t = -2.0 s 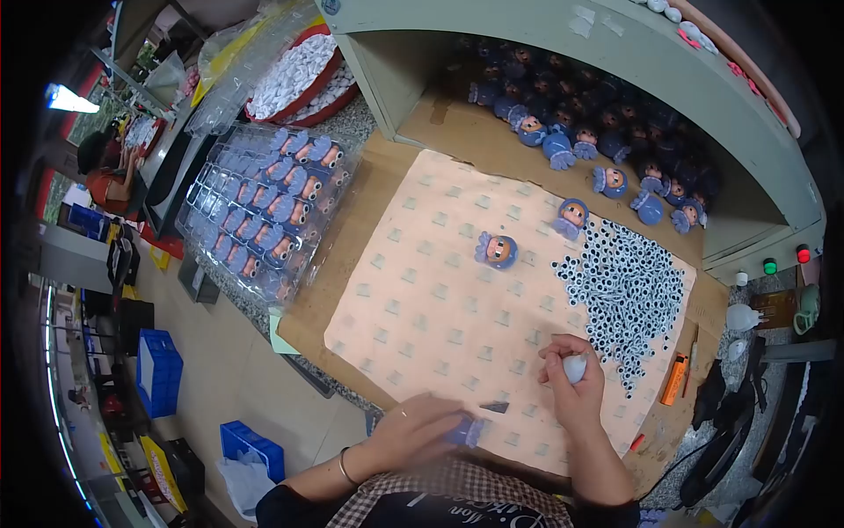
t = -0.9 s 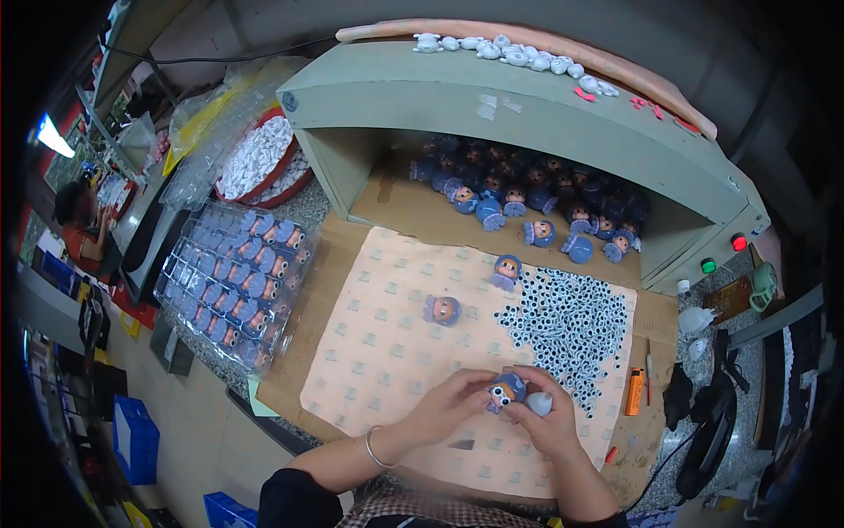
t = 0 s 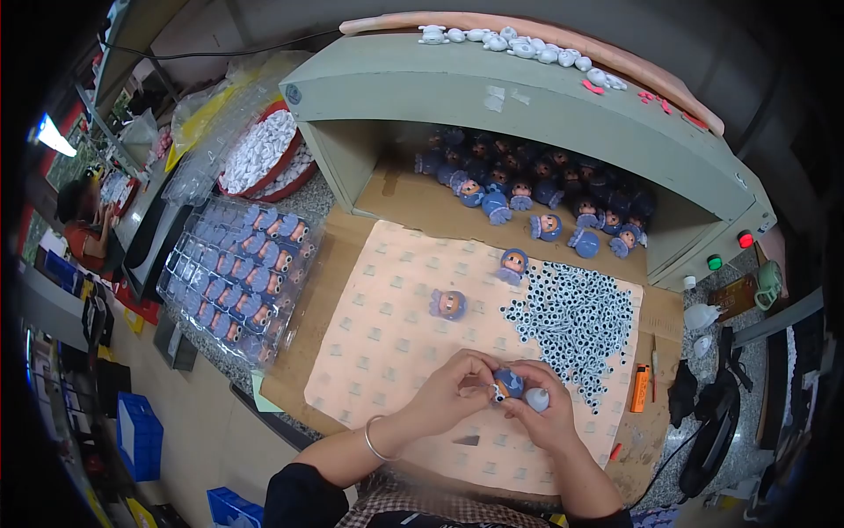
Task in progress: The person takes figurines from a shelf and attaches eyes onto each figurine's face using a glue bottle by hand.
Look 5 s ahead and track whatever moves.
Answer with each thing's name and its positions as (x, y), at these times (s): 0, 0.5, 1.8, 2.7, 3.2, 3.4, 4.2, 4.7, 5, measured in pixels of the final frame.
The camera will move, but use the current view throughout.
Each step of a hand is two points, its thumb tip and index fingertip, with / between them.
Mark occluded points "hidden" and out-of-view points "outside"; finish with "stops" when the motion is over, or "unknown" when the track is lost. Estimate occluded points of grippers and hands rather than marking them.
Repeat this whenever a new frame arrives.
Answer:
small translucent glue bottle: (537, 397) (534, 395) (539, 392) (547, 376) (542, 369) (546, 369) (540, 370) (537, 374) (538, 377)
blue hooded figurine: (506, 384) (500, 386) (502, 388) (495, 375) (477, 366) (421, 346) hidden hidden hidden
blue hooded figurine: (448, 304) (448, 304) (448, 304) (448, 304) (448, 304) (448, 304) (448, 304) (448, 304) (462, 327)
left hand: (492, 393)/(488, 385) (491, 391)/(491, 373) (494, 396)/(498, 362) (492, 388)/(494, 349) (471, 373)/(477, 339) (414, 358)/(419, 318) (236, 249)/(234, 223) (376, 266)/(375, 223) (464, 338)/(478, 309)
right hand: (507, 402)/(513, 373) (503, 402)/(508, 372) (507, 404)/(512, 370) (526, 379)/(532, 354) (522, 374)/(526, 352) (524, 376)/(530, 352) (520, 374)/(527, 350) (522, 373)/(529, 349) (524, 380)/(533, 356)

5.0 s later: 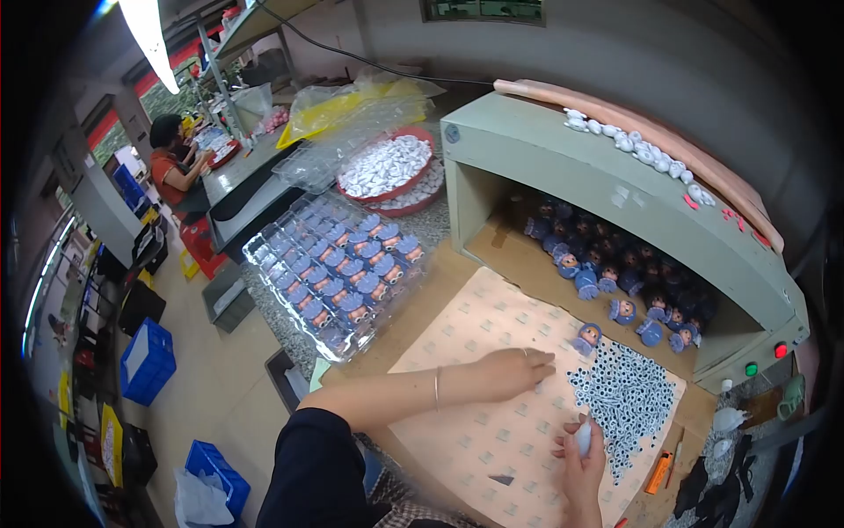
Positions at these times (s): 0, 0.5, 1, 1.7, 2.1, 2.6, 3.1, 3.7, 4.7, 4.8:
small translucent glue bottle: (583, 437) (603, 438) (600, 448) (589, 455) stops
blue hooded figurine: (534, 378) (546, 420) (547, 427) stops
left hand: (533, 388)/(551, 367) (549, 418)/(557, 403) (551, 444)/(559, 409) unknown
right hand: (571, 437)/(584, 418) (609, 434)/(613, 422) (595, 454)/(608, 443) (584, 456)/(596, 449) (578, 457)/(596, 445) (588, 455)/(604, 447) stops

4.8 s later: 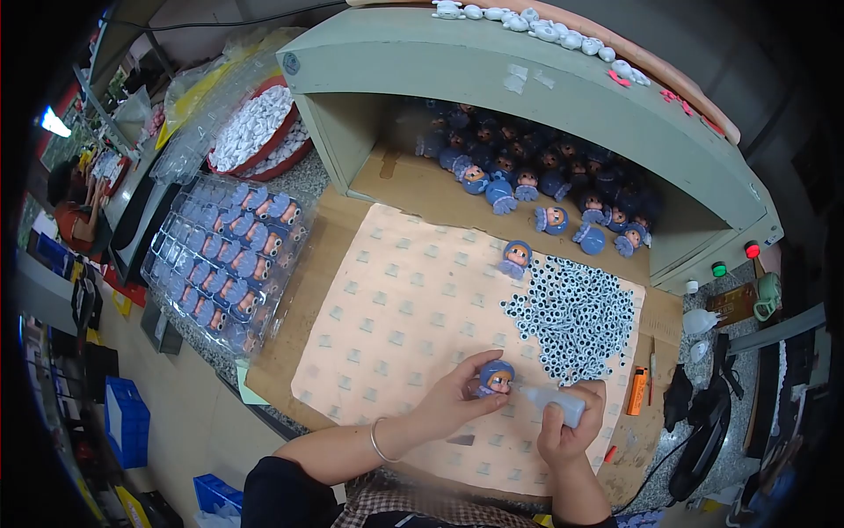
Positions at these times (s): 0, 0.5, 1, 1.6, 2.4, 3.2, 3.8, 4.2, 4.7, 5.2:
small translucent glue bottle: (557, 404) (557, 401) (626, 384) (593, 381) (581, 383) (560, 388) (550, 392) (544, 396) (544, 389) (542, 406)
blue hooded figurine: (493, 379) (493, 379) (493, 377) (482, 365) (498, 382) stops
white-rimmed eye piece: hidden hidden hidden hidden (546, 382) (516, 394) (507, 395) (502, 393) (501, 392) (503, 382)
left hand: (503, 402)/(500, 354) (502, 401)/(500, 355) (499, 396)/(496, 352) (487, 386)/(484, 342) (499, 407)/(505, 357) (503, 411)/(504, 358) (501, 410)/(507, 357) (502, 402)/(510, 358) (500, 402)/(509, 360) (498, 386)/(503, 358)
right hand: (545, 403)/(563, 391) (550, 398)/(568, 386) (597, 375)/(607, 365) (565, 379)/(569, 366) (552, 382)/(552, 373) (528, 398)/(531, 387) (520, 397)/(527, 388) (515, 398)/(524, 390) (514, 396)/(528, 384) (521, 392)/(527, 384)

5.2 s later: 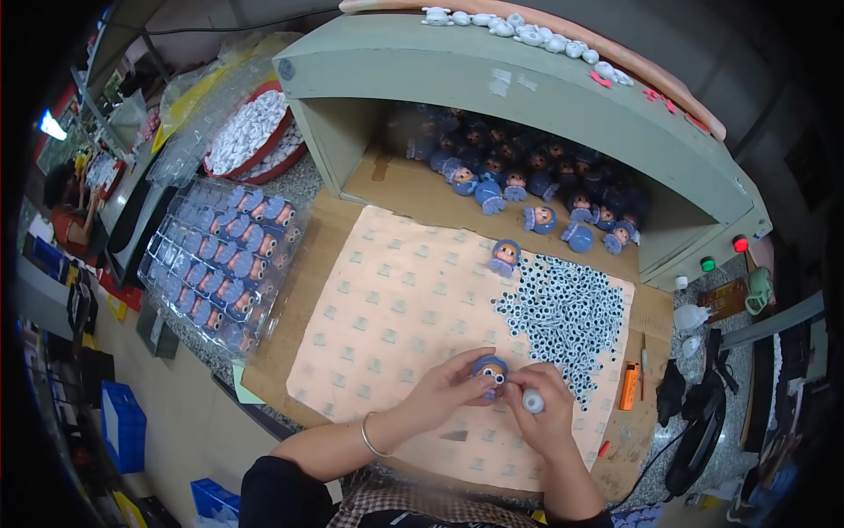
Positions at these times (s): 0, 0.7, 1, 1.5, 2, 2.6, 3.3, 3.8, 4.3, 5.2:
small translucent glue bottle: (533, 400) (518, 412) (532, 386) (519, 391) (517, 392) (518, 387) (531, 381) (530, 365) stops
blue hooded figurine: (488, 375) (483, 373) (492, 379) (489, 371) (487, 373) (485, 375) (478, 376) (469, 371) (353, 294) hidden
white-rimmed eye piece: (493, 376) (490, 375) (497, 382) (493, 384) (490, 383) (488, 386) (475, 381) (468, 380) (352, 299) hidden
left hand: (488, 380)/(493, 353) (486, 376)/(490, 352) (491, 384)/(493, 355) (482, 388)/(492, 347) (479, 391)/(491, 353) (476, 391)/(490, 356) (490, 395)/(490, 349) (484, 389)/(483, 347) (372, 317)/(358, 263) (220, 190)/(222, 166)
right hand: (512, 386)/(517, 378) (503, 395)/(503, 382) (507, 386)/(504, 367) (494, 388)/(501, 363) (495, 387)/(503, 361) (495, 385)/(503, 360) (508, 380)/(515, 358) (513, 367)/(518, 344) stops

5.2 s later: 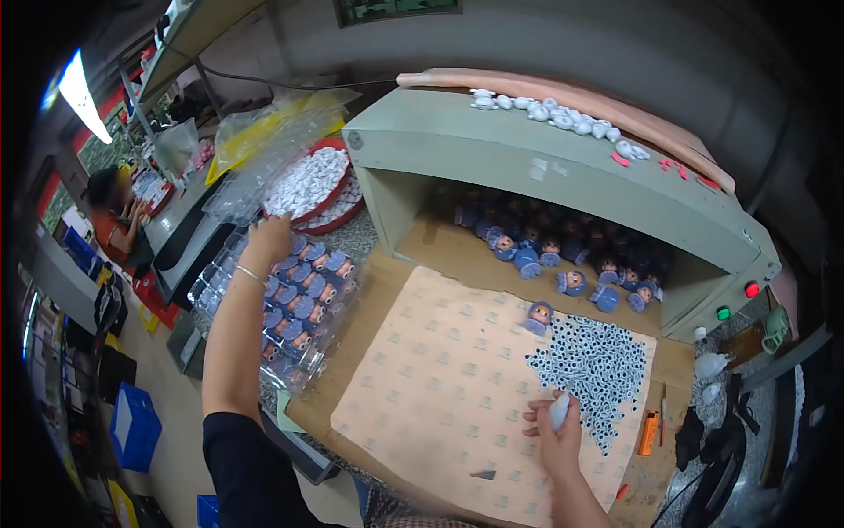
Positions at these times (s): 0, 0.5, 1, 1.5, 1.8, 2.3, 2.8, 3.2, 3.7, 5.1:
small translucent glue bottle: (559, 409) (562, 410) (581, 412) (570, 434) (563, 443) (560, 443) (558, 442) (566, 440) stops
blue hooded figurine: (538, 317) (539, 316) (508, 409) (513, 422) stops
left hand: (283, 237)/(286, 215) (542, 321)/(536, 284) (521, 428)/(523, 390) (518, 437)/(523, 398) stops
right hand: (543, 411)/(552, 393) (546, 413)/(554, 395) (575, 416)/(582, 401) (568, 436)/(580, 422) (555, 446)/(573, 429) (553, 445)/(571, 429) (551, 443)/(568, 428) (561, 443)/(575, 431) stops

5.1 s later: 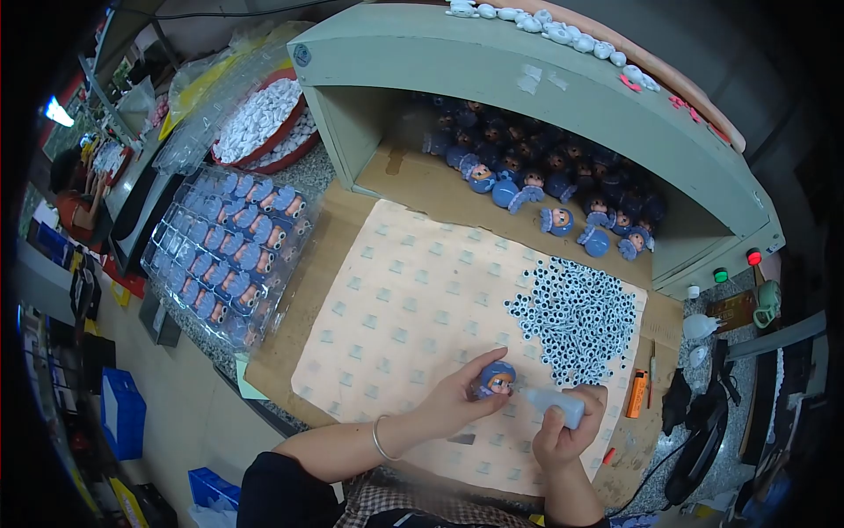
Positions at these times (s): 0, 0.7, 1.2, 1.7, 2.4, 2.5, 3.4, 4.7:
small translucent glue bottle: (555, 405) (590, 370) (571, 385) (584, 391) (560, 391) (558, 391) (549, 391) (543, 403)
white-rimmed eye piece: hidden hidden hidden (552, 380) (520, 393) (518, 392) (506, 391) (501, 378)
left hand: (505, 398)/(505, 351) (505, 397)/(501, 350) (497, 384)/(492, 343) (500, 400)/(504, 353) (503, 406)/(507, 356) (505, 408)/(508, 357) (504, 401)/(512, 353) (497, 382)/(500, 351)
right hand: (547, 407)/(568, 392) (587, 380)/(598, 364) (568, 383)/(577, 377) (552, 388)/(557, 380) (534, 396)/(532, 387) (533, 396)/(534, 388) (517, 394)/(526, 387) (520, 388)/(525, 381)

